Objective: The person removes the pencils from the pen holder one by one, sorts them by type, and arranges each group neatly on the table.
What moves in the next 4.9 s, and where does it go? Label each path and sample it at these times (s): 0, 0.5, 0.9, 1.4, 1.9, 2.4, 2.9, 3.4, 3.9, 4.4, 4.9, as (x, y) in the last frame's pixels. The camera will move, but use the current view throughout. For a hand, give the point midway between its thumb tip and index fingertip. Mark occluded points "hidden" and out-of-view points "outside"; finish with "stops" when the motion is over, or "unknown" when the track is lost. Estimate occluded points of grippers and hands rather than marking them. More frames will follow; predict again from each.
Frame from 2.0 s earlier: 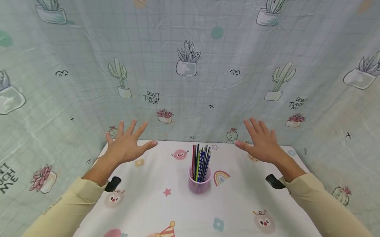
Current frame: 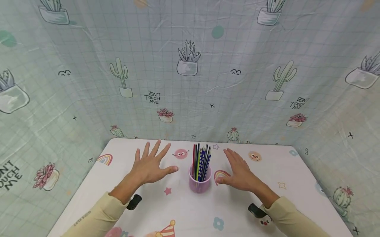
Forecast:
red striped pencil: (194, 165) (194, 165) (194, 165) (194, 165) (194, 164) (193, 164) (190, 152) (181, 141) (164, 145) (154, 154) (149, 162)
left hand: (171, 156) (174, 159) (178, 160) (186, 156) (193, 157) (192, 155) (188, 143) (178, 133) (162, 135) (152, 143) (148, 152)
right hand: (219, 165) (213, 169) (206, 172) (199, 172) stops

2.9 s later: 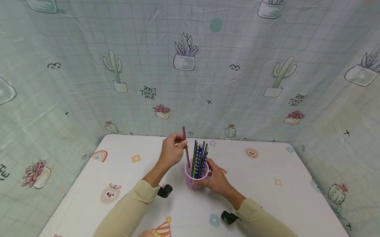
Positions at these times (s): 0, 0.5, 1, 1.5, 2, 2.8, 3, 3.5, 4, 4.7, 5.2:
red striped pencil: (186, 150) (177, 139) (160, 142) (150, 151) (144, 160) (137, 173) (135, 177) (135, 182) (134, 184) stops
left hand: (184, 141) (175, 130) (158, 132) (148, 140) (143, 149) (137, 162) (136, 166) (135, 170) (135, 173) stops

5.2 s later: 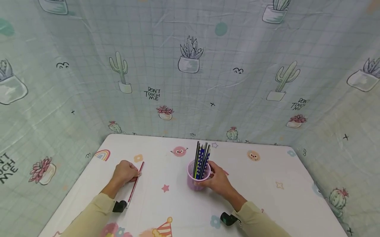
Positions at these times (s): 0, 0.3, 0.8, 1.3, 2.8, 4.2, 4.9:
blue pencil with white stars: hidden hidden hidden hidden hidden (204, 166) (211, 160)
left hand: (136, 175) (137, 174) (142, 168) (160, 164) (195, 170) stops
right hand: (198, 172) (198, 173) (198, 173) (198, 173) (199, 173) (206, 155) (216, 141)

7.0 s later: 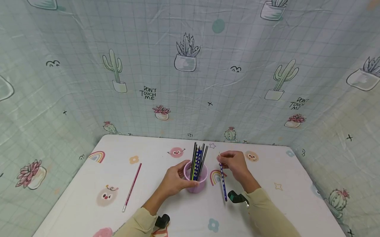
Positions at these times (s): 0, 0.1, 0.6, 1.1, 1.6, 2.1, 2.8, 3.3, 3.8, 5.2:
blue pencil with white stars: (223, 177) (223, 178) (222, 181) (222, 183) (223, 185) (222, 187) (220, 192) (222, 190) (228, 205) (228, 205)
left hand: (194, 173) (194, 173) (193, 172) (194, 172) (193, 172) (194, 173) (194, 174) (194, 172) (194, 172) (191, 158)
right hand: (217, 157) (217, 158) (217, 161) (217, 165) (217, 168) (216, 170) (216, 171) (217, 170) (208, 172) (193, 176)

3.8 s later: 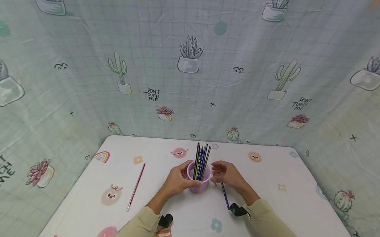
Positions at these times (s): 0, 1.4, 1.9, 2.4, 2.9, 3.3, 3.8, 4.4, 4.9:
black pencil with eraser: hidden hidden (196, 165) (191, 158) (184, 144) (172, 146) (159, 153) (149, 161) (144, 169)
left hand: (197, 172) (194, 158) (198, 155) (192, 149) (184, 134) (173, 136) (161, 142) (153, 149) (149, 157)
right hand: (210, 172) (195, 176) stops

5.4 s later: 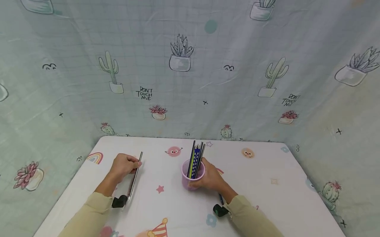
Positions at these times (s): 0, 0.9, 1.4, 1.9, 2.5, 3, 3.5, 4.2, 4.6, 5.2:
black pencil with eraser: (135, 177) (133, 180) (132, 182) (132, 182) (134, 182) (133, 182) (132, 181) (130, 184) stops
left hand: (140, 164) (136, 170) (135, 173) (135, 173) (134, 175) (133, 174) (134, 173) (144, 170) (154, 170) (171, 168)

